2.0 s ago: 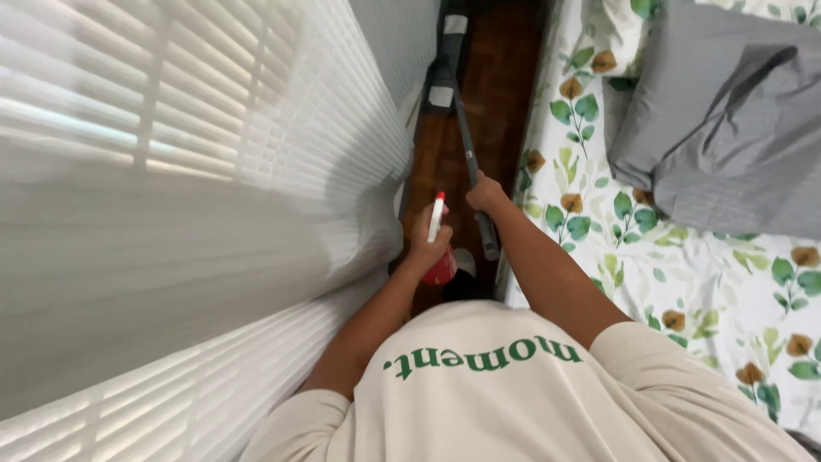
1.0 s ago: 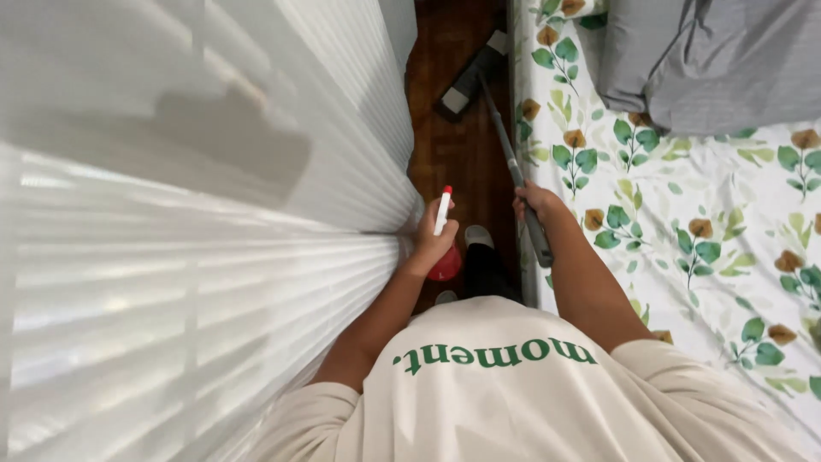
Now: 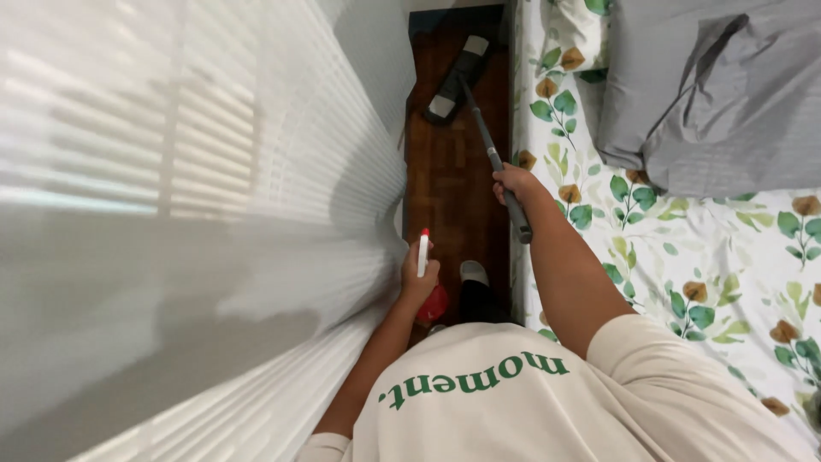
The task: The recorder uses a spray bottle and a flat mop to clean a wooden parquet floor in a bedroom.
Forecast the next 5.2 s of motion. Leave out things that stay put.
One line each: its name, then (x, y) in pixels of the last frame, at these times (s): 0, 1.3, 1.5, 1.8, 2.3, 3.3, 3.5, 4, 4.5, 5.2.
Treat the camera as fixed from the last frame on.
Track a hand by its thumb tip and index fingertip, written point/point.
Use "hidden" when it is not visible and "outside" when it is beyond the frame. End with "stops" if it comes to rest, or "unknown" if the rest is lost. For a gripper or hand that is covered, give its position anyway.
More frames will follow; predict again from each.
red spray bottle with white trigger head: (431, 293) (438, 327) (433, 329) (433, 313) (432, 299) (423, 344) (426, 352) (431, 386) (455, 410) (438, 412)
gray flat mop: (481, 126) (488, 237) (488, 233) (485, 190) (493, 125) (468, 239) (465, 273) (469, 308) (486, 355) (475, 329)
left hand: (433, 263)/(430, 247) (442, 293)/(438, 276) (438, 297)/(431, 277) (438, 283)/(435, 263) (433, 269)/(431, 251) (430, 312)/(426, 295) (435, 318)/(428, 302) (438, 341)/(436, 335) (460, 368)/(457, 360) (442, 364)/(439, 355)
right hand: (493, 173)/(506, 162) (502, 313)/(496, 320) (494, 313)/(506, 303) (488, 254)/(499, 246) (501, 174)/(504, 169) (488, 309)/(495, 294) (485, 354)/(493, 336) (494, 390)/(502, 369) (518, 442)/(523, 412) (501, 410)/(509, 386)

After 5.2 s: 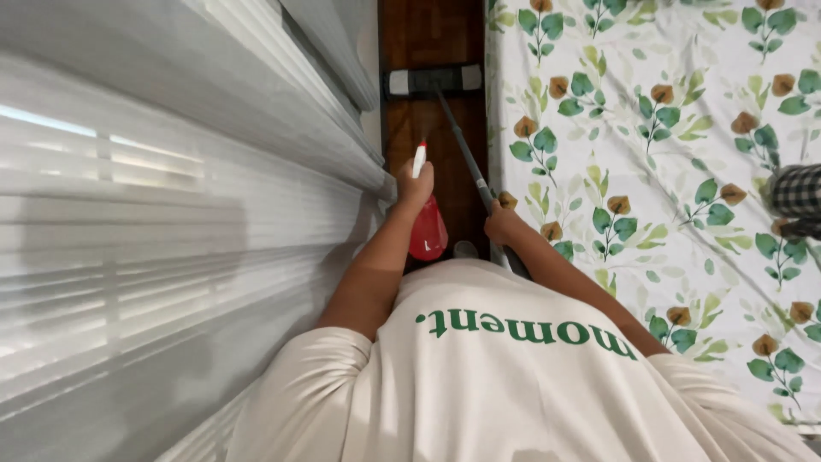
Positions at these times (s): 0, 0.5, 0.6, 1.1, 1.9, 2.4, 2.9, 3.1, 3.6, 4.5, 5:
red spray bottle with white trigger head: (427, 219) (423, 217) (424, 213) (427, 206) (413, 229) (417, 230) (414, 227) (413, 227) (409, 227) (410, 224) (405, 220)
left hand: (429, 165)/(426, 164) (430, 185)/(427, 180) (430, 181)/(429, 176) (448, 179)/(453, 169) (435, 207)/(442, 197) (438, 214)/(444, 205) (434, 208)/(445, 197) (432, 208)/(443, 195) (430, 207)/(440, 193) (430, 205)/(441, 191) (415, 187)/(418, 174)
right hand: (489, 214)/(497, 199) (482, 212)/(492, 195) (482, 209)/(492, 191) (479, 170)/(480, 154) (447, 169)/(444, 168) (448, 155)/(461, 188) (446, 166)/(448, 179) (444, 158)/(446, 178) (444, 165)/(442, 155) (444, 163)/(446, 167) (450, 156)/(459, 149)

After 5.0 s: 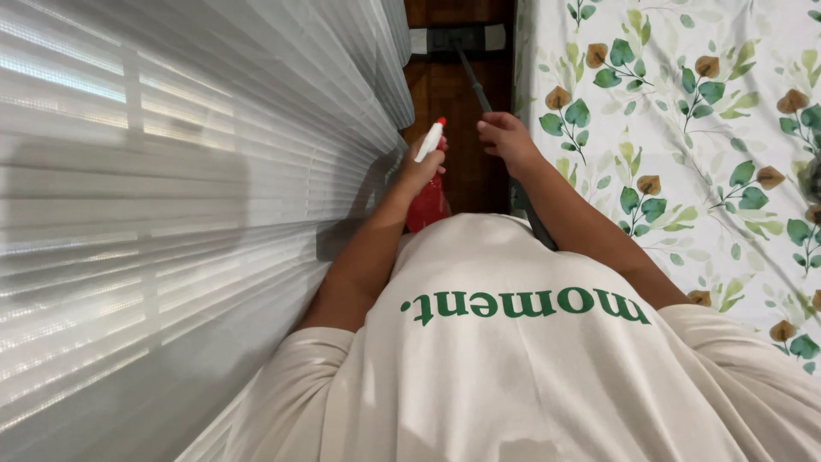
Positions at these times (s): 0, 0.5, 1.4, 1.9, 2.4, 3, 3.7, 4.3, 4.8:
red spray bottle with white trigger head: (427, 190) (420, 189) (420, 191) (419, 184) (423, 157) (437, 68) (436, 105) (430, 169) (430, 158)
gray flat mop: (481, 95) (481, 95) (479, 93) (469, 73) outside outside outside (478, 48) (482, 10)
left hand: (440, 156)/(444, 141) (423, 149)/(422, 140) (423, 149)/(421, 141) (422, 145)/(419, 130) (431, 125)/(429, 111) (436, 41)/(432, 23) (439, 75)/(437, 60) (442, 139)/(438, 123) (437, 127)/(435, 111)
right hand: (478, 123)/(487, 116) (488, 131)/(495, 133) (497, 180)/(515, 161) (490, 159)/(498, 142) (495, 64)/(499, 49) outside (499, 4)/(503, 1) (504, 143)/(514, 129) (496, 102)/(505, 87)

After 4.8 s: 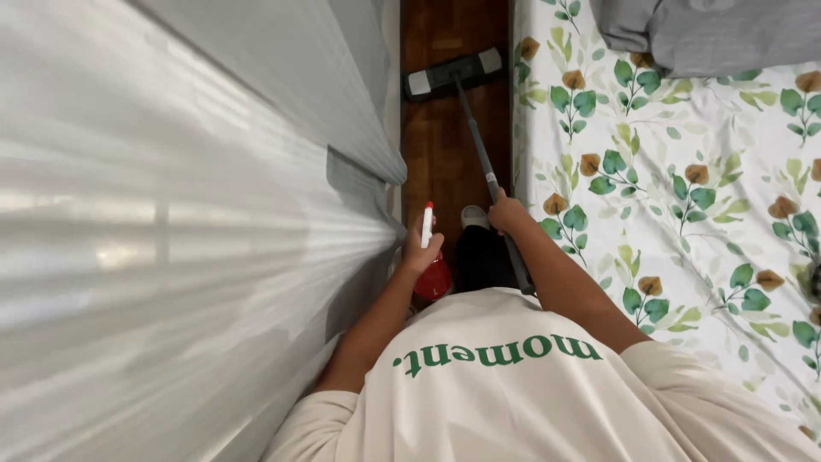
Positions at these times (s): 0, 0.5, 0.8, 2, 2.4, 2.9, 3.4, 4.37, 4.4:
red spray bottle with white trigger head: (431, 266) (436, 227) (437, 231) (438, 311) (463, 354) (461, 382) (450, 379) (458, 403) (457, 402)
gray flat mop: (476, 136) (479, 50) (479, 42) (486, 221) (491, 264) (492, 295) (483, 308) stops
left hand: (437, 237)/(434, 221) (436, 202)/(431, 185) (433, 206)/(426, 187) (451, 279)/(444, 263) (470, 319)/(459, 308) (469, 342)/(459, 337) (455, 339)/(449, 335) (460, 373)/(452, 350) (460, 371)/(451, 348)
right hand: (493, 208)/(501, 191) (491, 110)/(497, 100) (494, 107)/(499, 92) (500, 291)/(510, 272) (513, 336)/(522, 319) (512, 371)/(524, 347) (503, 394)/(509, 371) (506, 391)/(518, 360) (506, 387)/(517, 357)

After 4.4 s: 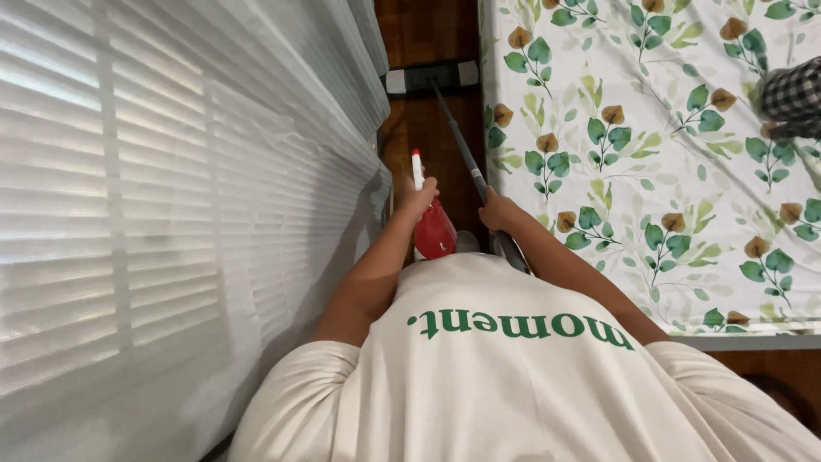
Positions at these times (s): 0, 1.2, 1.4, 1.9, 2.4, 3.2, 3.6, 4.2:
red spray bottle with white trigger head: (431, 221) (409, 154) (410, 140) (407, 144) (415, 149) (419, 203) (414, 177) (416, 130)
gray flat mop: (458, 136) (442, 18) outside outside outside (441, 101) (437, 59) outside
left hand: (431, 182)/(423, 170) (408, 115)/(402, 105) (406, 111)/(396, 99) (404, 115)/(390, 100) (417, 117)/(406, 103) (427, 170)/(424, 158) (419, 142)/(412, 129) (417, 99)/(411, 89)
right hand: (478, 211)/(489, 189) (462, 80)/(467, 66) (462, 51)/(464, 38) (463, 3)/outside (476, 64)/(478, 50) (459, 179)/(471, 163) (453, 132)/(465, 121) (453, 33)/(459, 27)

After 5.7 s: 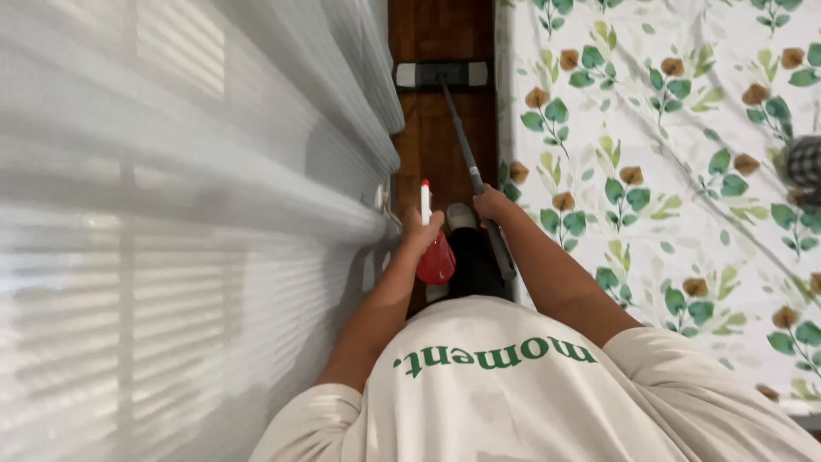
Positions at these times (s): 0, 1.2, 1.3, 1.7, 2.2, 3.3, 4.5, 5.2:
red spray bottle with white trigger head: (434, 248) (447, 364) (444, 367) (441, 382) (444, 409) (434, 405) (423, 364) (426, 349)
gray flat mop: (460, 133) (473, 285) (471, 295) (465, 314) (472, 321) (469, 306) (465, 245) (460, 155)
left hand: (438, 215)/(429, 197) (452, 333)/(443, 310) (449, 336)/(440, 311) (450, 351)/(444, 333) (449, 372)/(446, 362) (441, 371)/(438, 358) (431, 329)/(427, 317) (428, 314)/(421, 302)
right hand: (472, 197)/(482, 188) (498, 362)/(505, 349) (488, 373)/(497, 360) (488, 398)/(501, 378) (497, 404)/(504, 386) (497, 376)/(506, 363) (479, 311)/(491, 299) (480, 214)/(488, 198)

